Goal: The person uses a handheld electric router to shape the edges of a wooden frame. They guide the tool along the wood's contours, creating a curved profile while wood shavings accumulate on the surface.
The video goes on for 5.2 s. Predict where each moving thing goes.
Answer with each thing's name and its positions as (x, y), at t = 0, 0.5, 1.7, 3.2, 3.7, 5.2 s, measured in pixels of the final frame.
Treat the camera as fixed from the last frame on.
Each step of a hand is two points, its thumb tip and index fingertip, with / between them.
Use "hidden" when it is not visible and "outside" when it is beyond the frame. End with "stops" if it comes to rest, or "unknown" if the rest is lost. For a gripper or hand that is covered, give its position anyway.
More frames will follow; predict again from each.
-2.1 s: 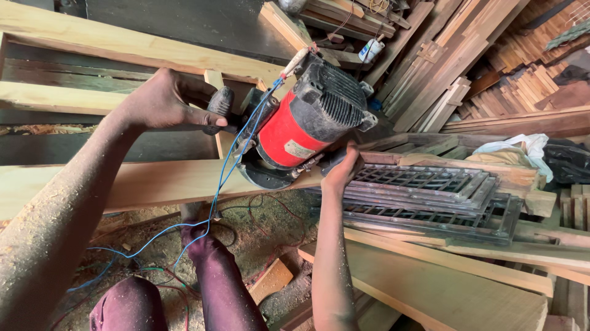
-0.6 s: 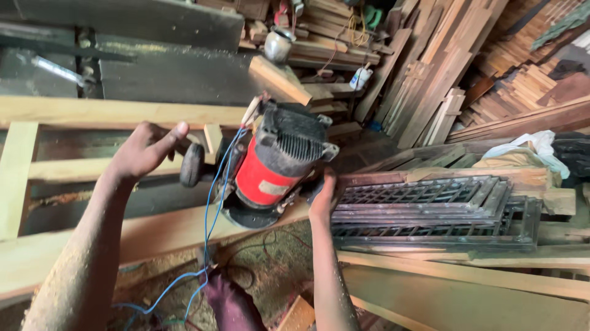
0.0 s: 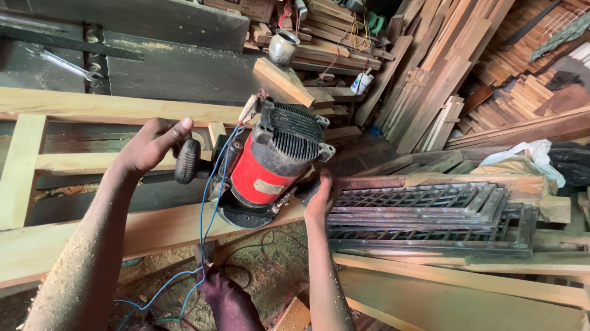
red and black electric router: (269, 164) (268, 164) (259, 150) (261, 147) (263, 146) (263, 137)
left hand: (189, 123)/(185, 149) (191, 152)/(192, 152) (193, 143)/(183, 148) (195, 144)/(181, 143) (195, 146)/(182, 135) (188, 136)/(178, 133)
right hand: (326, 174)/(329, 170) (329, 182)/(322, 181) (316, 158)/(314, 153) (316, 154)/(308, 152) (320, 152)/(314, 147) (323, 144)/(315, 137)

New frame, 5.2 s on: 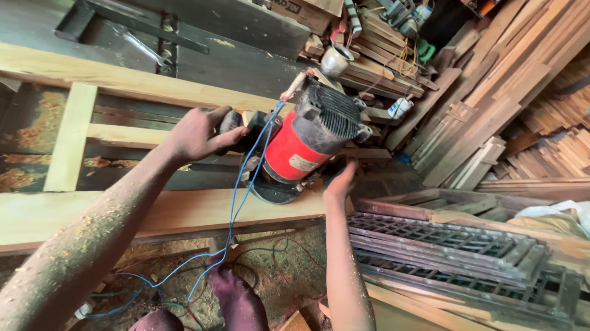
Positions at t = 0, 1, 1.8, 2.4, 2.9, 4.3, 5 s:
red and black electric router: (302, 143) (301, 142) (298, 134) (302, 139) (302, 135) (297, 127) (299, 125)
left hand: (241, 131)/(229, 126) (242, 131)/(224, 125) (247, 123)/(233, 122) (249, 127)/(235, 121) (252, 122)/(237, 120) (248, 116)/(233, 115) (253, 114)/(237, 117)
right hand: (355, 161)/(347, 153) (352, 156)/(349, 151) (345, 153)/(342, 147) (349, 155)/(340, 153) (348, 150)/(339, 148) (344, 139)/(334, 147) (345, 136)/(335, 146)

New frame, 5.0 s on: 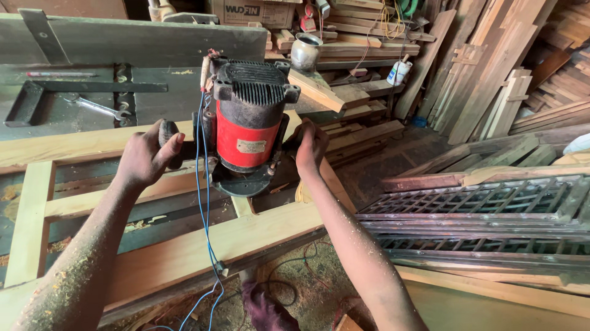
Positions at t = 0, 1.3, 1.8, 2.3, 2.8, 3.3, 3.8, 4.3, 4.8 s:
red and black electric router: (248, 127) (256, 135) (262, 141) (265, 153) (266, 158) (271, 167) (273, 171) (272, 169) (264, 154)
left hand: (181, 135)/(172, 143) (188, 143)/(172, 152) (187, 157)/(174, 158) (190, 173)/(175, 172) (188, 184)/(173, 181) (191, 193)/(174, 188) (193, 201)/(174, 194) (189, 199)/(172, 191) (181, 185)/(169, 179)
right hand: (309, 121)/(302, 136) (317, 131)/(306, 144) (326, 138)/(313, 145) (329, 148)/(317, 160) (332, 152)/(319, 161) (336, 158)/(324, 165) (342, 163)/(332, 163) (340, 160)/(333, 159) (331, 145)/(318, 156)

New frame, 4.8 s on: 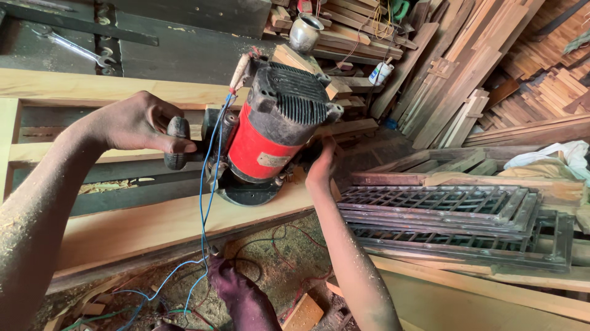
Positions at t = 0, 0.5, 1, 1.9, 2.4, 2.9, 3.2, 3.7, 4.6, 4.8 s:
red and black electric router: (270, 136) (267, 125) (266, 122) (262, 109) (259, 105) (255, 101) (250, 103) (252, 99) (246, 94) (244, 93)
left hand: (191, 152)/(177, 145) (184, 146)/(174, 138) (187, 143)/(174, 136) (186, 132)/(177, 126) (184, 119)/(176, 115) (182, 109)/(180, 101) (180, 104)/(177, 95) (180, 95)/(170, 91) (183, 96)/(166, 93) (182, 95)/(165, 92)
right hand: (330, 137)/(316, 146) (325, 126)/(317, 132) (322, 119)/(311, 129) (314, 106)/(303, 118) (314, 101)/(300, 113) (308, 103)/(296, 117) (305, 109)/(296, 109) (306, 107)/(293, 118) (303, 99)/(291, 113) (303, 99)/(294, 100)

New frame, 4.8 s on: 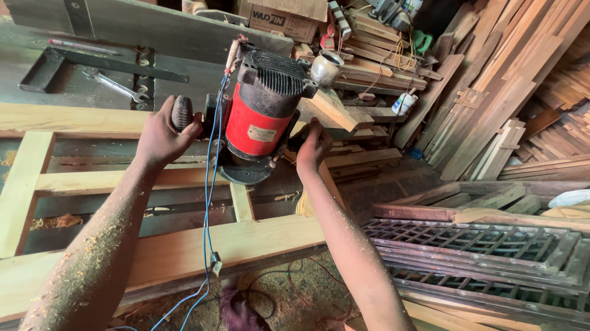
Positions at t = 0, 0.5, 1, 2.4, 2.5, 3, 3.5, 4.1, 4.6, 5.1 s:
red and black electric router: (260, 115) (259, 108) (258, 108) (258, 101) (258, 100) (258, 98) (255, 98) (254, 102) (256, 107) (258, 114)
left hand: (200, 117)/(184, 115) (201, 114)/(185, 111) (200, 112)/(182, 109) (201, 104)/(184, 101) (201, 103)/(184, 100) (200, 101)/(183, 98) (201, 98)/(186, 92) (200, 96)/(189, 98) (203, 102)/(190, 107) (201, 118)/(190, 116)
right hand: (319, 120)/(310, 121) (316, 114)/(305, 126) (315, 113)/(303, 125) (316, 109)/(304, 119) (316, 109)/(303, 121) (315, 106)/(302, 118) (312, 108)/(300, 123) (312, 109)/(301, 125) (313, 115)/(302, 129) (314, 120)/(305, 134)

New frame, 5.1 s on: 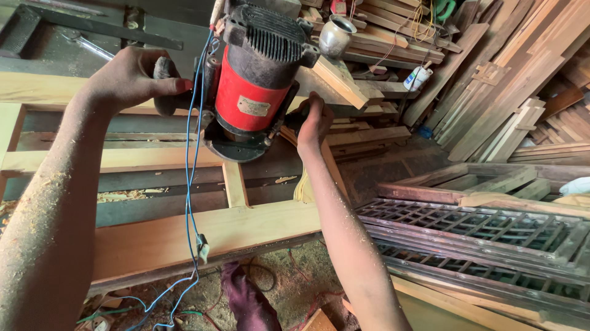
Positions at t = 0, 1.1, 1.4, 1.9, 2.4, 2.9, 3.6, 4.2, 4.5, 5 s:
red and black electric router: (253, 85) (260, 107) (264, 120) (265, 110) (260, 94) (255, 91) (247, 80) (247, 72) (245, 68) (241, 64)
left hand: (187, 87)/(175, 86) (191, 120)/(169, 115) (183, 139)/(168, 129) (182, 131)/(168, 122) (179, 113)/(169, 106) (173, 105)/(178, 97) (174, 84)/(175, 78) (176, 75)/(171, 59) (175, 72)/(168, 51) (170, 62)/(163, 35)
right hand: (316, 94)/(306, 110) (322, 114)/(309, 129) (326, 125)/(312, 138) (326, 113)/(311, 130) (320, 98)/(306, 113) (319, 98)/(304, 116) (314, 90)/(304, 96) (313, 83)/(298, 101) (312, 82)/(301, 89) (308, 80)/(299, 89)

